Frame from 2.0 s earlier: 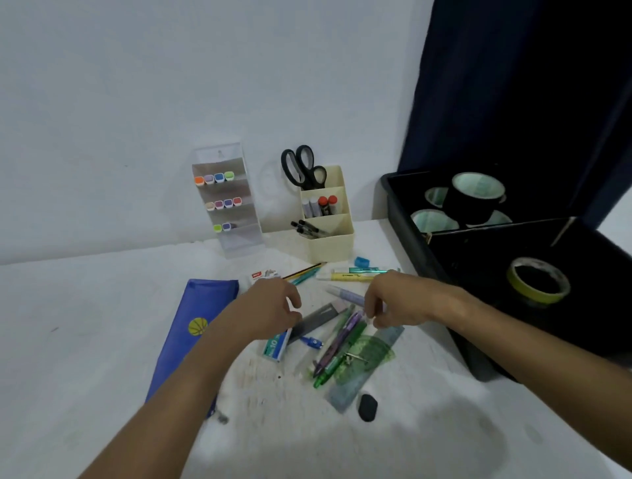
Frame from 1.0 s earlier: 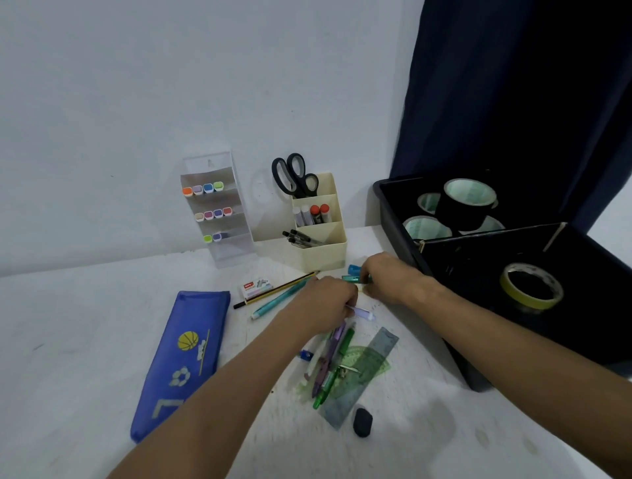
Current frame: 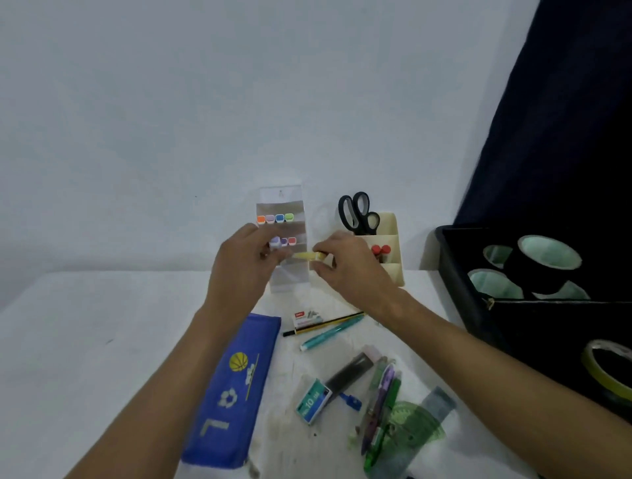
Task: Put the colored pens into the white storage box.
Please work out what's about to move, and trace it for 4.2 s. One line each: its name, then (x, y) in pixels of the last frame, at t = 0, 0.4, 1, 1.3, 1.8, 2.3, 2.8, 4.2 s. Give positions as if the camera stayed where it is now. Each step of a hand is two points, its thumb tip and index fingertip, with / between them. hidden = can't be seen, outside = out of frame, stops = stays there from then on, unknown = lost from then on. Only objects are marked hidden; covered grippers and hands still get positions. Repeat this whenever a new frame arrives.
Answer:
yellow marker: (310, 256) (300, 264) (295, 263) stops
lavender marker: (275, 242) (276, 258) (283, 260) stops
teal marker: (419, 326) (419, 326) (419, 326) (419, 326) (419, 326) (403, 326) (412, 326) (300, 261)
left hand: (285, 248)/(281, 241) (283, 264)/(283, 260) (285, 257)/(284, 257) (283, 259)/(283, 258) (285, 279)/(287, 254) (285, 325)/(286, 309) (286, 325)/(287, 307) (266, 317)/(263, 322)
right hand: (312, 259)/(311, 251) (297, 265)/(291, 255) (295, 266)/(288, 260) (297, 266)/(292, 264) (299, 276)/(291, 261) (417, 328)/(413, 318) (435, 328)/(432, 324) (304, 260)/(301, 256)

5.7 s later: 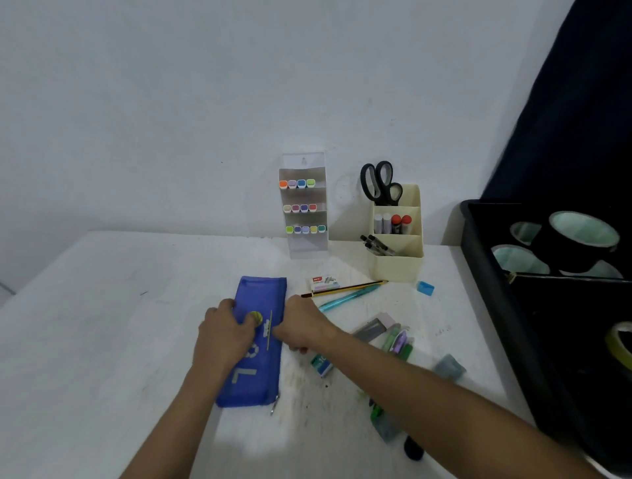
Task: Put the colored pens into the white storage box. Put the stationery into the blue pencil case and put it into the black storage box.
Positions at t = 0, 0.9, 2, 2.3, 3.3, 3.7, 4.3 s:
blue pencil case: (255, 341) (431, 331) (483, 329) (476, 329) (451, 361) (448, 342) (445, 344)
yellow and black pencil: (344, 288) (344, 288) (344, 288) (344, 288) (362, 291) (393, 283) hidden
purple pen: (398, 345) (398, 345) (337, 342) (337, 353) stops
pale green pen: (390, 339) hidden (330, 356) (333, 357) (347, 361) stops
dark pencil lead case: (371, 330) hidden (359, 325) (375, 326) stops
teal staple box: (322, 363) hidden (305, 358) stops
left hand: (253, 312)/(235, 304) (434, 292)/(412, 288) (404, 341)/(403, 312) (427, 299)/(430, 287) (341, 294)/(334, 294) (384, 297)/(372, 306) (437, 305)/(436, 320)
right hand: (279, 329)/(282, 330) (430, 294)/(409, 272) (480, 284)/(474, 259) (484, 285)/(472, 271) (442, 309)/(435, 294) (449, 286)/(444, 280) (456, 291)/(445, 287)

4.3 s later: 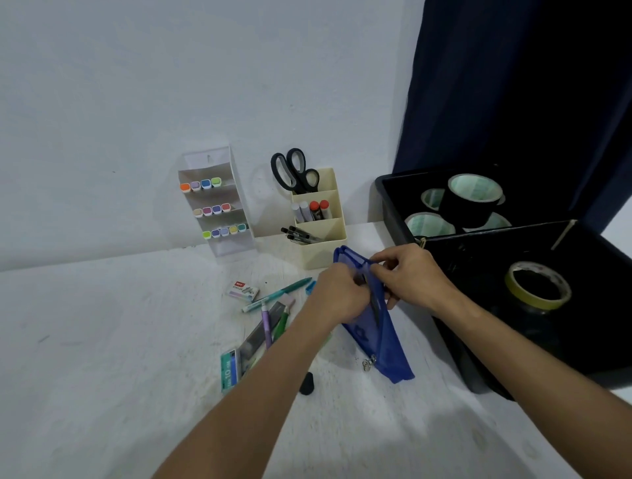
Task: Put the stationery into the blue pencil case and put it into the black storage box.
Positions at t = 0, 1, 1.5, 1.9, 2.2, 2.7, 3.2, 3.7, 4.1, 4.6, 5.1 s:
blue pencil case: (375, 318) (371, 316) (376, 317) (369, 318) (369, 321) (371, 314) (374, 317) (366, 308) (368, 309) stops
turquoise pen: (278, 294) (292, 260) (358, 321) (371, 310) stops
purple pen: (267, 326) (267, 326) (267, 326) (267, 326) (267, 326) (285, 317) (321, 310) (360, 303) stops
dark green pen: (280, 326) (280, 326) (280, 326) (280, 326) (280, 326) (280, 326) (280, 326) (280, 326) (262, 365) (337, 304) (357, 310)
left hand: (361, 283)/(363, 297) (274, 267)/(275, 266) (358, 305)/(354, 305) (326, 290)/(323, 283) (276, 310)/(255, 329) (289, 299)/(277, 324) (358, 283)/(351, 304) (282, 326)/(265, 334) (277, 340)/(267, 333) (337, 280)/(335, 295) (320, 287)/(319, 294)
right hand: (376, 266)/(367, 264) (369, 266)/(365, 259) (369, 264)/(364, 257) (368, 266)/(363, 260) (358, 279)/(366, 268) (366, 270)/(364, 266) (368, 267)/(367, 264) (376, 258)/(373, 259) (371, 263)/(370, 260) (364, 265)/(362, 263) (359, 270)/(360, 264)

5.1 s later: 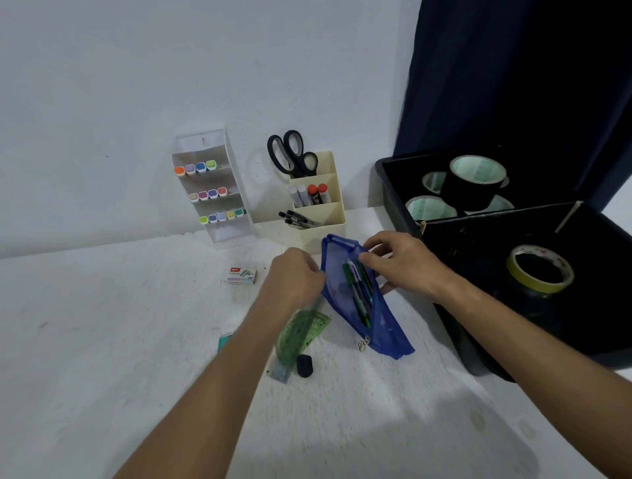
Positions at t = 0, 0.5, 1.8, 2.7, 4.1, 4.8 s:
pale green pen: hidden (266, 323) (357, 297) stops
translucent gray ruler: (292, 341) (292, 341) (296, 335) (355, 292) (364, 281) hidden
dark pencil lead case: (266, 306) (266, 306) (266, 306) (266, 306) (315, 280) (367, 276)
left hand: (318, 272)/(317, 279) (267, 336)/(258, 325) (307, 318)/(283, 310) (351, 269)/(350, 281) (323, 281)/(312, 288) (332, 281)/(341, 277)
right hand: (358, 254)/(359, 248) (355, 256)/(356, 247) (357, 253)/(357, 244) (366, 249)/(358, 243) (376, 241)/(366, 235) (365, 246)/(360, 237)

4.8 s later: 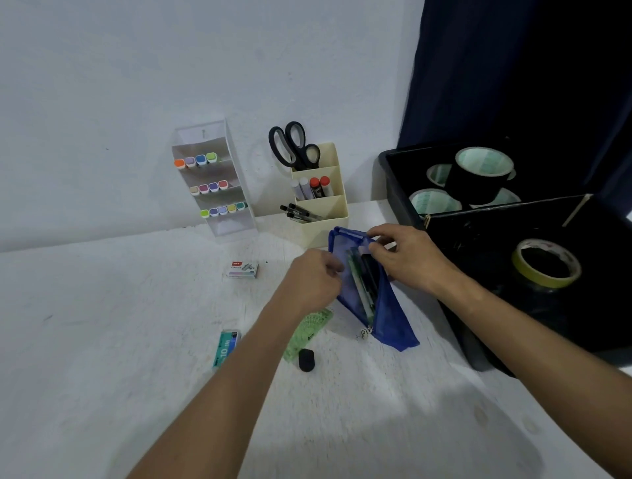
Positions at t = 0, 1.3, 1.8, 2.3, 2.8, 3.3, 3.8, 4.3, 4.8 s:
green protractor: (308, 330) hidden (354, 263) (365, 276) (364, 281) stops
blue drawing compass: (267, 325) (267, 325) (267, 325) (267, 325) (267, 325) (269, 324) (346, 270) (352, 283) (352, 283)
left hand: (334, 275)/(344, 271) (315, 303)/(301, 302) (345, 248)/(349, 258) (359, 269)/(354, 266) (294, 281)/(282, 283) (265, 323)/(259, 325) (350, 266)/(347, 271) (325, 260)/(330, 271) (315, 271)/(301, 259)

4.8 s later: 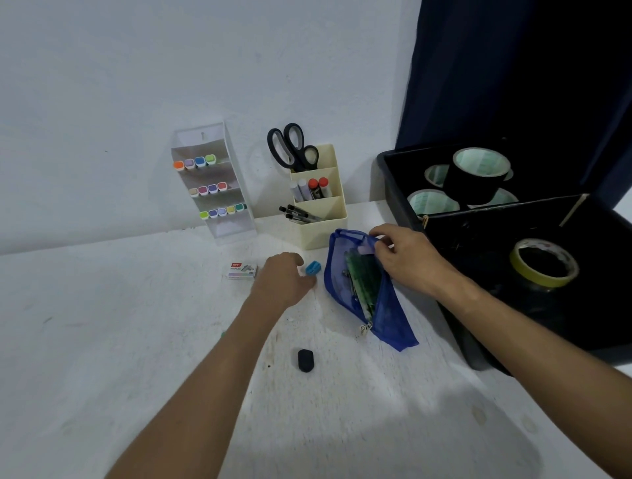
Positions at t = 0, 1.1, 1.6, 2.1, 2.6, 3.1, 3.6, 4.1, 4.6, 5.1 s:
blue pencil case: (367, 289) (370, 290) (365, 292) (365, 291) (376, 292) (372, 289) (321, 293) (319, 253) (320, 260) (315, 265)
black eraser: (306, 360) (306, 360) (305, 366) (303, 307) hidden hidden hidden hidden hidden hidden
left hand: (315, 272)/(300, 260) (333, 261)/(338, 244) (322, 359)/(306, 336) (316, 313)/(305, 306) (360, 288)/(363, 290) (340, 272)/(340, 285) (293, 261)/(296, 262) (328, 217)/(322, 218) (342, 213)/(345, 214) (333, 217)/(346, 215)
right hand: (375, 237)/(367, 231) (375, 237)/(368, 229) (358, 247)/(360, 237) (359, 247)/(359, 234) (369, 243)/(361, 234) (370, 245)/(352, 248) (352, 331)/(354, 286) (346, 236)/(356, 201) (343, 239)/(336, 220) (346, 243)/(333, 243)

